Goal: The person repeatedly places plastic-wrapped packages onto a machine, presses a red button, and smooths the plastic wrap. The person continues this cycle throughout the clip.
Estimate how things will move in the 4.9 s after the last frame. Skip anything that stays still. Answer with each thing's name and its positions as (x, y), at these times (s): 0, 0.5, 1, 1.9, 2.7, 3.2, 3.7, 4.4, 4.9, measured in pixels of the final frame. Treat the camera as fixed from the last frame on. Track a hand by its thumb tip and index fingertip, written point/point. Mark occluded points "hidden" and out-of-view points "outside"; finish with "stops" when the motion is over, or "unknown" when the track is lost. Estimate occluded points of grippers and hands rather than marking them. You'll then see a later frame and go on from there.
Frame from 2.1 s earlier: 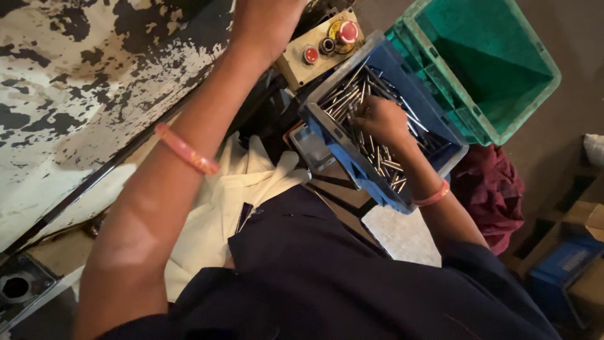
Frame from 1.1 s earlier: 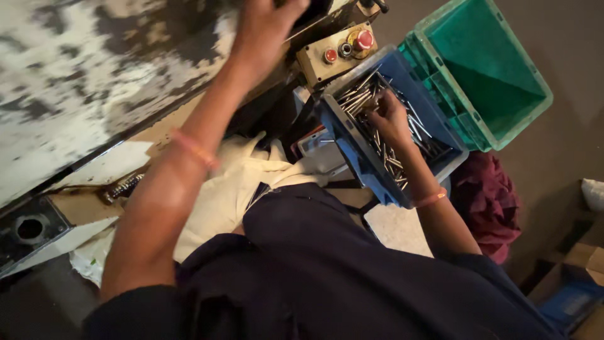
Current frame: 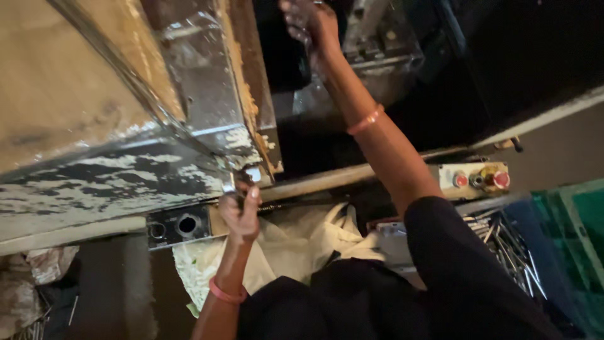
sliding machine door with peeling paint and plastic-wrapped cardboard cover: (104, 118) (98, 135) (98, 135) (98, 135) (98, 135) (98, 135) (98, 135) (208, 137) (258, 128)
shiny metal pin: (310, 8) outside outside hidden hidden hidden hidden hidden hidden
left hand: (254, 189)/(253, 192) (262, 194)/(258, 198) (262, 195)/(258, 196) (276, 198)/(264, 181) (154, 240)/(163, 246) (172, 244)/(164, 241) (198, 217)/(184, 213) (230, 187)/(175, 170) (321, 180)/(275, 148)
right hand: (303, 6)/(295, 0) outside outside unknown

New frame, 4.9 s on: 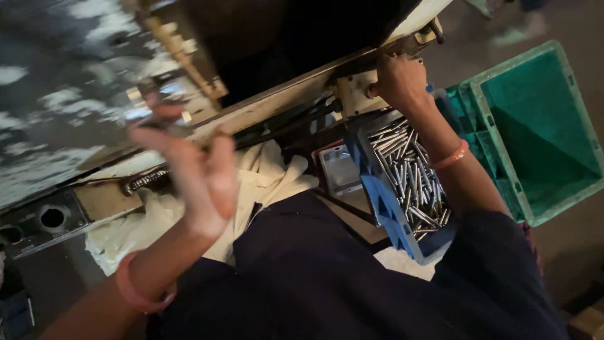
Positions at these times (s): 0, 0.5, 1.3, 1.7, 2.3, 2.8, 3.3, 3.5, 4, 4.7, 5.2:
sliding machine door with peeling paint and plastic-wrapped cardboard cover: (80, 85) (153, 80) (186, 3) stops
left hand: (217, 136)/(130, 109) (386, 86)/(352, 43) unknown
right hand: (374, 90)/(382, 67) (491, 88)/(490, 89) unknown

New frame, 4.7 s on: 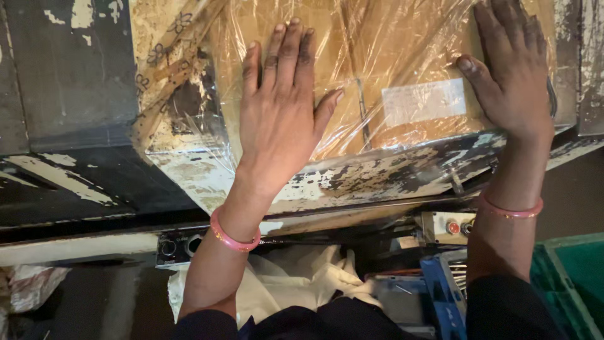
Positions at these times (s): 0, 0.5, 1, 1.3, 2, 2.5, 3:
right hand: (460, 59)/(483, 5) (462, 65)/(480, 26) (459, 70)/(475, 30) (464, 69)/(476, 31) (464, 71)/(476, 29) (465, 71)/(478, 32) (467, 71)/(477, 34)

